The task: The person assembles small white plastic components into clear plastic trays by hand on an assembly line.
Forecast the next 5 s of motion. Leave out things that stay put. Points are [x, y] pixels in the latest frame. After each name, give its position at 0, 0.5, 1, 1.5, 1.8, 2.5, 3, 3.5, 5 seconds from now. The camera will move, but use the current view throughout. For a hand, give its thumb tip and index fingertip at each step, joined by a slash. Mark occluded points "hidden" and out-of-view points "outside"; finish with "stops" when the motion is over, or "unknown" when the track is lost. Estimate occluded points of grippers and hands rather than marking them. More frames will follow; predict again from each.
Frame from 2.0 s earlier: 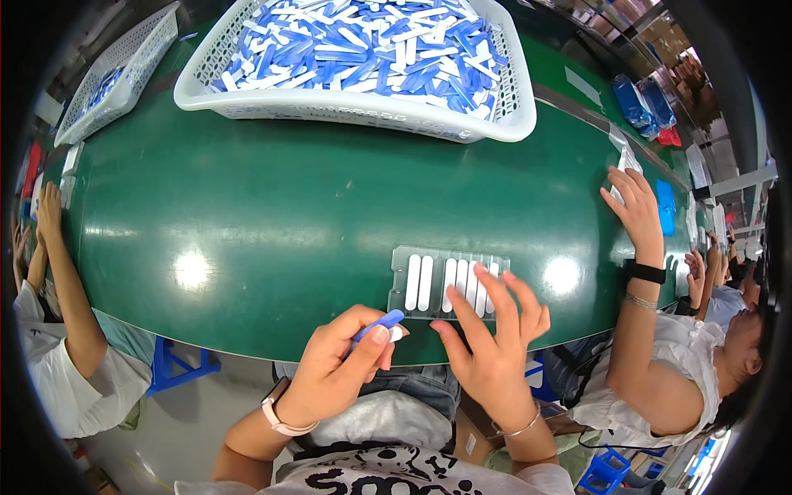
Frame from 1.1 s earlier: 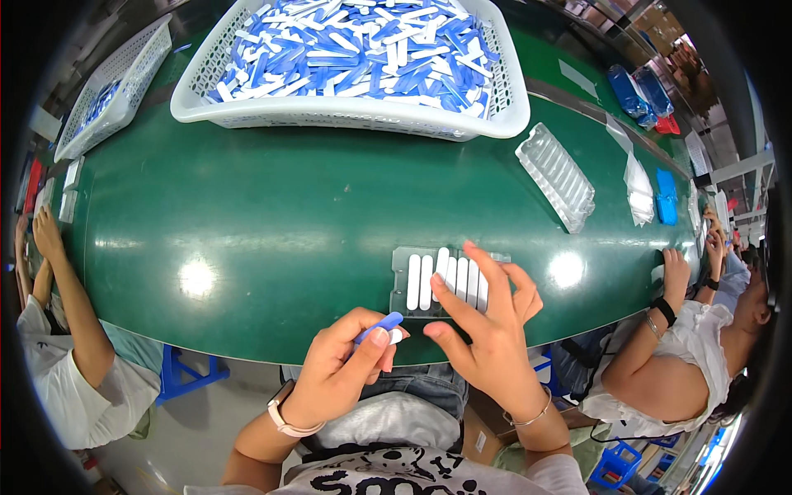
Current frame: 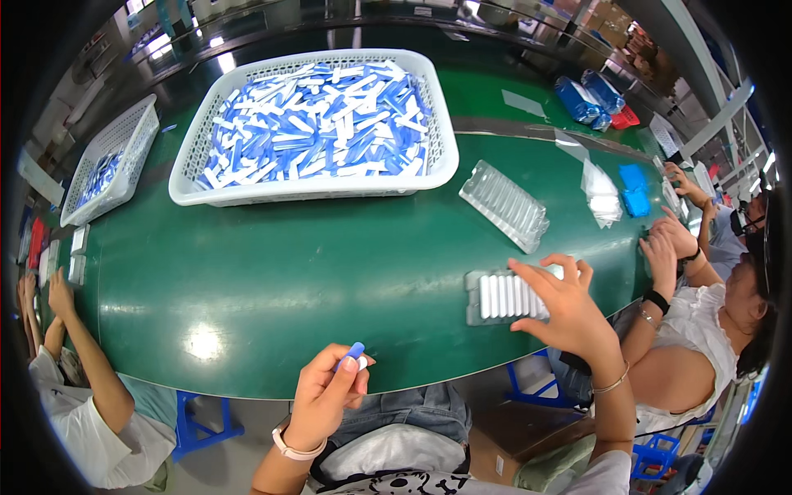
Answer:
clear tray filled with white strips: [514, 296] [541, 276] stops
clear slotted plastic tray: [504, 207] [483, 194] [367, 271] [468, 252] [424, 286] [430, 294] [416, 316] stops
clear slotted plastic tray: hidden hidden [364, 280] [365, 341] [365, 341] [315, 332] [311, 346] stops
bunch of blue and white strips: [354, 358] [352, 357] [324, 359] [429, 392] [387, 376] [297, 332] [370, 367] [447, 390] [391, 429]
white and blue plastic strip: hidden hidden hidden hidden hidden hidden hidden [475, 339] [448, 310]
left hand: [352, 358]/[367, 364] [348, 360]/[365, 361] [318, 359]/[334, 362] [420, 400]/[417, 392] [360, 410]/[365, 405] [282, 335]/[285, 329] [368, 370]/[373, 374] [450, 389]/[445, 392] [411, 437]/[405, 434]
right hand: [519, 327]/[516, 266] [476, 217]/[488, 160] [372, 307]/[380, 220] [483, 217]/[502, 216] [441, 259]/[452, 253] [457, 294]/[427, 276] [439, 349]/[428, 323] [488, 324]/[491, 322] [454, 422]/[452, 395]

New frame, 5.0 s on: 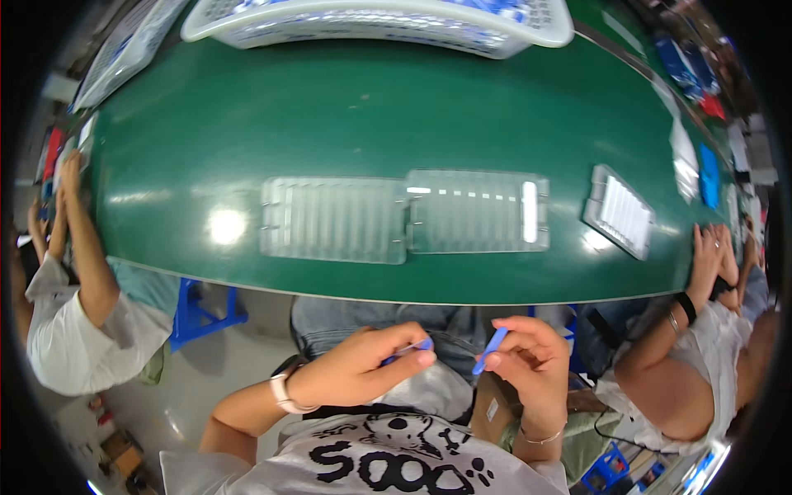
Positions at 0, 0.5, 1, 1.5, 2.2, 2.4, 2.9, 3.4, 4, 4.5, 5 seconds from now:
bunch of blue and white strips: [411, 350] [444, 340] [439, 312] [448, 317] [414, 329] [418, 315] [428, 320] [410, 334] [411, 349] [446, 313] [430, 290]
white and blue plastic strip: [490, 350] [532, 276] [528, 201] [520, 212] [514, 199] stops
white and blue plastic strip: hidden hidden hidden hidden hidden [441, 276] [459, 284] [444, 299] [492, 222] [498, 218] [488, 193]
white and blue plastic strip: hidden hidden hidden hidden hidden hidden hidden hidden hidden [493, 310] [500, 287]
left hand: [433, 366]/[425, 360] [469, 351]/[463, 353] [472, 324]/[453, 340] [482, 326]/[448, 347] [452, 262]/[427, 328] [443, 258]/[426, 314] [461, 275]/[433, 319] [466, 269]/[433, 328] [446, 345]/[492, 261] [478, 323]/[488, 309] [477, 296]/[490, 281]
right hand: [487, 360]/[494, 324] [550, 300]/[565, 292] [549, 248]/[541, 198] [536, 264]/[524, 210] [523, 221]/[541, 204] [527, 209]/[537, 178] [523, 221]/[527, 166] [491, 307]/[476, 288] [498, 219]/[509, 168] [503, 222]/[524, 170] [508, 314]/[496, 280]

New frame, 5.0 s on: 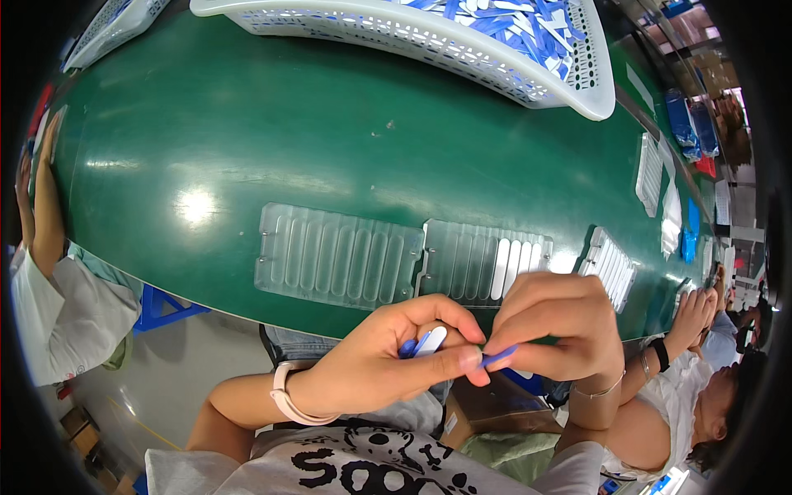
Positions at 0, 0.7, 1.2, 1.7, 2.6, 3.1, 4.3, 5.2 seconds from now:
bunch of blue and white strips: [424, 344] [420, 347] [406, 333] [411, 360] [376, 331] [361, 347] [373, 384] [370, 374]
white and blue plastic strip: [497, 356] [483, 270] [483, 270] [483, 270] [483, 270] [483, 270] [483, 270] hidden
white and blue plastic strip: hidden hidden [450, 343] [473, 359] [469, 268] [469, 268] [469, 268] hidden
white and blue plastic strip: hidden hidden hidden hidden hidden hidden [446, 267] [436, 254]
left hand: [472, 358]/[481, 338] [452, 357]/[449, 264] [434, 334]/[458, 317] [437, 363]/[468, 345] [427, 331]/[408, 341] [383, 313]/[433, 297] [399, 373]/[447, 318] [402, 382]/[421, 307]
right hand: [497, 373]/[493, 346] [494, 309]/[494, 281] [486, 360]/[481, 354] [480, 362]/[487, 343] [462, 339]/[457, 303] [483, 337]/[499, 325] [459, 270]/[473, 247] [413, 359]/[406, 346]

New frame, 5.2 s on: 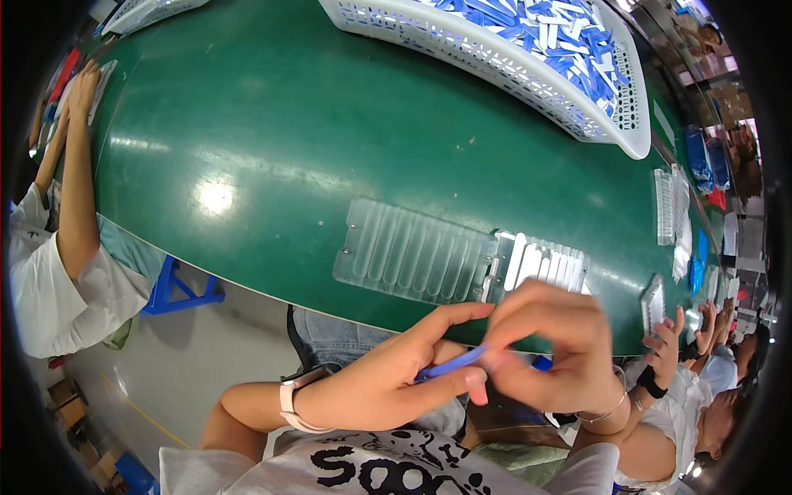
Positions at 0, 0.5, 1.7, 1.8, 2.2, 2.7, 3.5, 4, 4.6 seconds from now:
bunch of blue and white strips: [439, 368] [409, 334] [356, 351] [353, 352] [357, 355] [374, 355] [422, 326] [378, 291] [389, 297]
white and blue plastic strip: [463, 360] [477, 260] [474, 268] [474, 268] [474, 268] [471, 270] [465, 261] stops
white and blue plastic strip: hidden hidden hidden hidden hidden hidden [438, 307] [439, 287] [439, 263]
left hand: [471, 375]/[490, 307] [420, 336]/[444, 319] [352, 249]/[433, 297] [355, 253]/[437, 302] [359, 257]/[437, 304] [335, 232]/[442, 266] [434, 325]/[457, 329] [381, 293]/[396, 295] [389, 304]/[400, 302]
right hand: [491, 351]/[492, 337] [480, 315]/[479, 293] [477, 249]/[476, 242] [469, 261]/[471, 248] [477, 264]/[483, 207] [493, 261]/[488, 215] [451, 320]/[459, 294] [484, 260]/[497, 229] [442, 310]/[430, 277]

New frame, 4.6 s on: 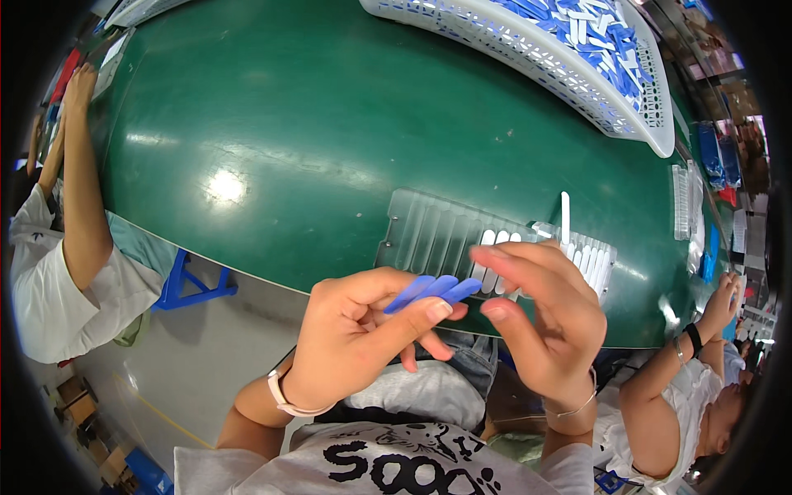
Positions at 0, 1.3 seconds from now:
bunch of blue and white strips: [431, 292] [405, 279]
white and blue plastic strip: [460, 291] [467, 255]
left hand: [432, 299]/[440, 296] [406, 297]/[436, 312]
right hand: [483, 304]/[477, 272] [486, 222]/[497, 216]

